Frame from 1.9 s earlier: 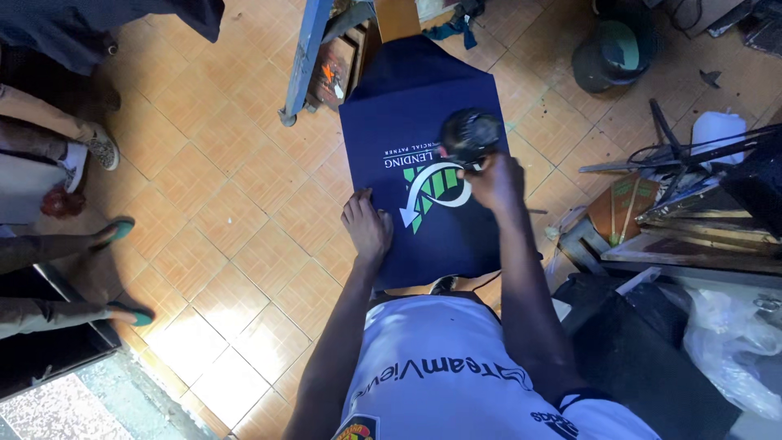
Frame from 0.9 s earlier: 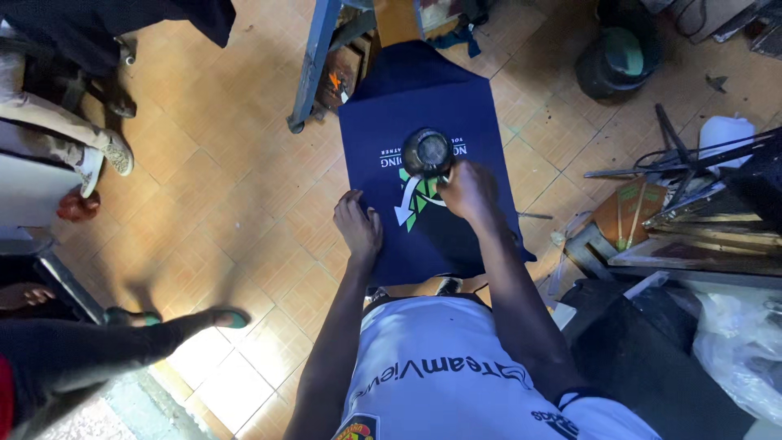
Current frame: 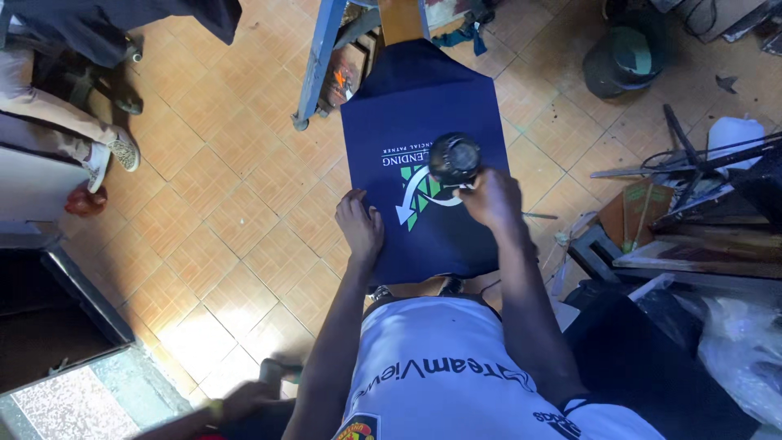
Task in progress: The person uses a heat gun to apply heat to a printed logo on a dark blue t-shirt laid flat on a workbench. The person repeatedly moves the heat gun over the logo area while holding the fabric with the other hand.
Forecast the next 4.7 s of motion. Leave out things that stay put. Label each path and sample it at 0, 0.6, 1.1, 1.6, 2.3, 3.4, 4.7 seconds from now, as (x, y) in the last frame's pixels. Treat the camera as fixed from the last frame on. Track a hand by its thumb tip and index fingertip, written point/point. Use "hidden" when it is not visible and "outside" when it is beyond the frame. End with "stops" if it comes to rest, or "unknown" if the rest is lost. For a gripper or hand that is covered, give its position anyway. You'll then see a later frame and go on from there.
black hair dryer (heat gun): (455, 160) (468, 166) (465, 172) (451, 186) (473, 185) (472, 194) (497, 208)
navy t-shirt with printed logo: (423, 172) (423, 172) (423, 172) (423, 172) (423, 172) (399, 177) outside
screen-printing carousel: (401, 15) (401, 15) (401, 15) (401, 15) (401, 15) outside outside
left hand: (374, 211)/(367, 193) (378, 210)/(373, 193) (379, 211)/(374, 194) (377, 209)/(373, 193) (434, 264)/(421, 231) (431, 239)/(407, 210) (444, 202)/(458, 200)
right hand: (458, 191)/(471, 186) (467, 196)/(479, 195) (468, 202)/(482, 198) (456, 215)/(473, 219) (478, 216)/(490, 212) (466, 216)/(488, 238) (476, 241)/(477, 238)

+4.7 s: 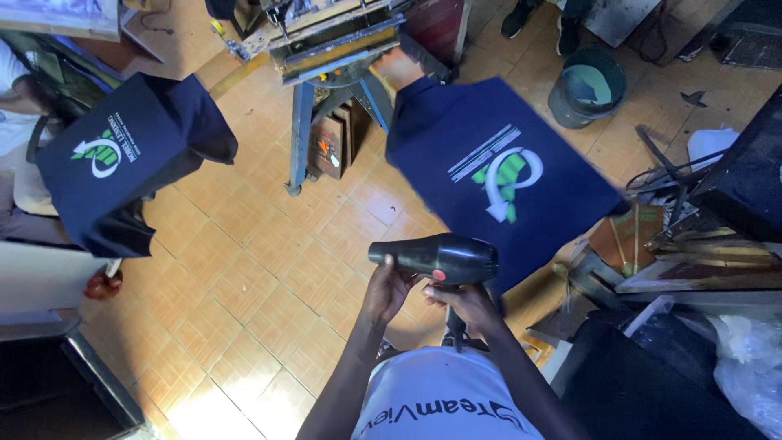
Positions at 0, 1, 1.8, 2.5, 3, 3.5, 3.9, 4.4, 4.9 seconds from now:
black hair dryer (heat gun): (442, 258) (423, 220) (400, 231) (370, 264) (369, 215) (357, 222) (361, 220) (340, 215) (425, 201)
navy t-shirt with printed logo: (495, 174) (381, 225) (367, 228) stops
screen-printing carousel: (336, 34) (294, 57) (216, 79) stops
left hand: (391, 258)/(405, 254) (353, 276)/(347, 265) (334, 272)/(328, 261) (320, 272)/(315, 261) (323, 271)/(319, 262) (318, 268)/(315, 259) (320, 271)/(318, 262) (324, 272)/(322, 263) (317, 274)/(314, 266)
right hand: (425, 292)/(428, 289) (426, 246)/(443, 248) (405, 256)/(425, 256) (383, 286)/(398, 281) (371, 239)/(387, 242) (361, 249)/(377, 246) (366, 246)/(380, 247) (348, 240)/(359, 234) (421, 232)/(433, 226)

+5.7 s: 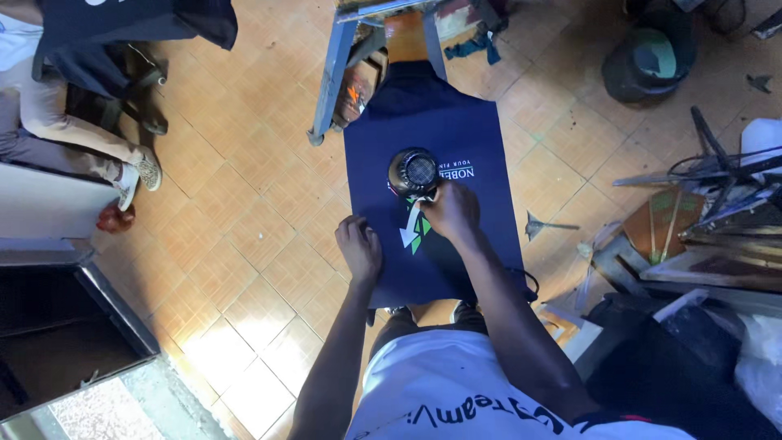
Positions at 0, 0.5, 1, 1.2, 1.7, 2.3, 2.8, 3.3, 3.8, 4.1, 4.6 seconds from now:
black hair dryer (heat gun): (413, 172) (500, 163) (451, 171) (411, 190) (445, 177) (431, 194) (466, 196) (423, 211) (442, 212) (484, 204) (564, 190)
navy t-shirt with printed logo: (428, 191) (428, 191) (428, 191) (428, 191) (428, 191) (428, 191) (405, 199) (127, 2) stops
screen-printing carousel: (401, 6) (401, 6) (401, 6) (401, 6) (401, 6) (401, 6) outside outside stops
left hand: (369, 230)/(366, 221) (360, 231)/(358, 222) (366, 230)/(364, 221) (366, 231)/(364, 221) (367, 230)/(366, 221) (374, 231)/(372, 223) (369, 241)/(364, 232) (387, 248)/(390, 244) (396, 202)/(414, 199) (439, 208)/(445, 198) (473, 220)/(466, 204)
right hand: (418, 203)/(433, 199) (491, 192)/(506, 203) (445, 207)/(458, 216) (416, 220)/(429, 218) (441, 209)/(459, 213) (435, 226)/(449, 219) (467, 224)/(479, 226) (424, 242)/(435, 237) (431, 249)/(435, 245) (459, 238)/(466, 234) (533, 221)/(537, 225)

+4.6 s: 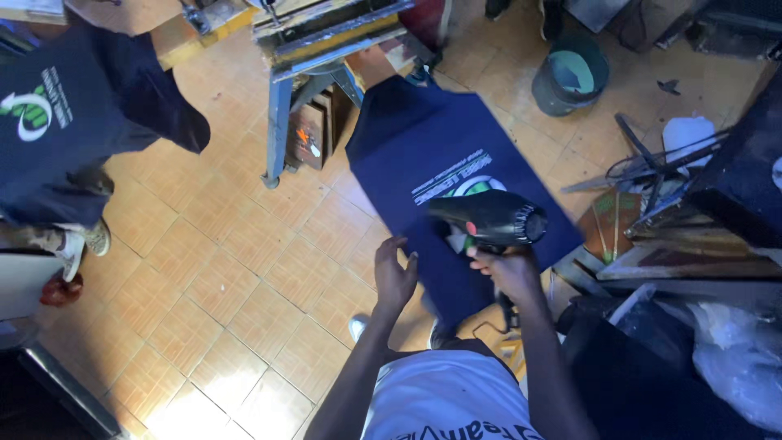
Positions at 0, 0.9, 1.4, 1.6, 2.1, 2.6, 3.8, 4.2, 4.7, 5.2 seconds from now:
black hair dryer (heat gun): (491, 218) (432, 239) (409, 245) (394, 233) (383, 240) (418, 239) (376, 226) (382, 210) (432, 204) (387, 241)
left hand: (415, 255)/(407, 240) (342, 270)/(335, 258) (343, 285)/(339, 277) (343, 284)/(340, 275) (338, 269)/(335, 260) (339, 268)/(336, 263) (338, 277)/(335, 264) (349, 277)/(347, 266) (346, 294)/(344, 284) (339, 270)/(333, 260)
right hand: (468, 251)/(473, 253) (438, 270)/(455, 278) (412, 272)/(430, 288) (398, 255)/(419, 276) (389, 265)/(404, 263) (422, 267)/(444, 280) (380, 255)/(398, 262) (387, 245)/(402, 237) (429, 235)/(443, 233) (392, 273)/(410, 273)

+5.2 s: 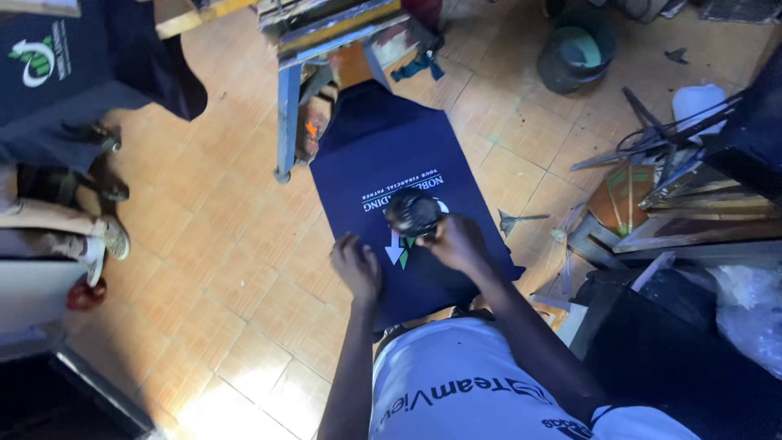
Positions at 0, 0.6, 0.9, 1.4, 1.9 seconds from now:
black hair dryer (heat gun): (413, 213) (458, 200) (426, 217) (424, 231) (417, 240)
left hand: (365, 246)/(360, 237) (369, 244)/(366, 237) (390, 252)/(389, 242) (369, 244)/(363, 235) (362, 245)/(360, 236)
right hand: (421, 243)/(437, 243) (459, 231)/(473, 228) (433, 241)/(450, 243) (433, 257)/(447, 250) (430, 261)/(444, 256)

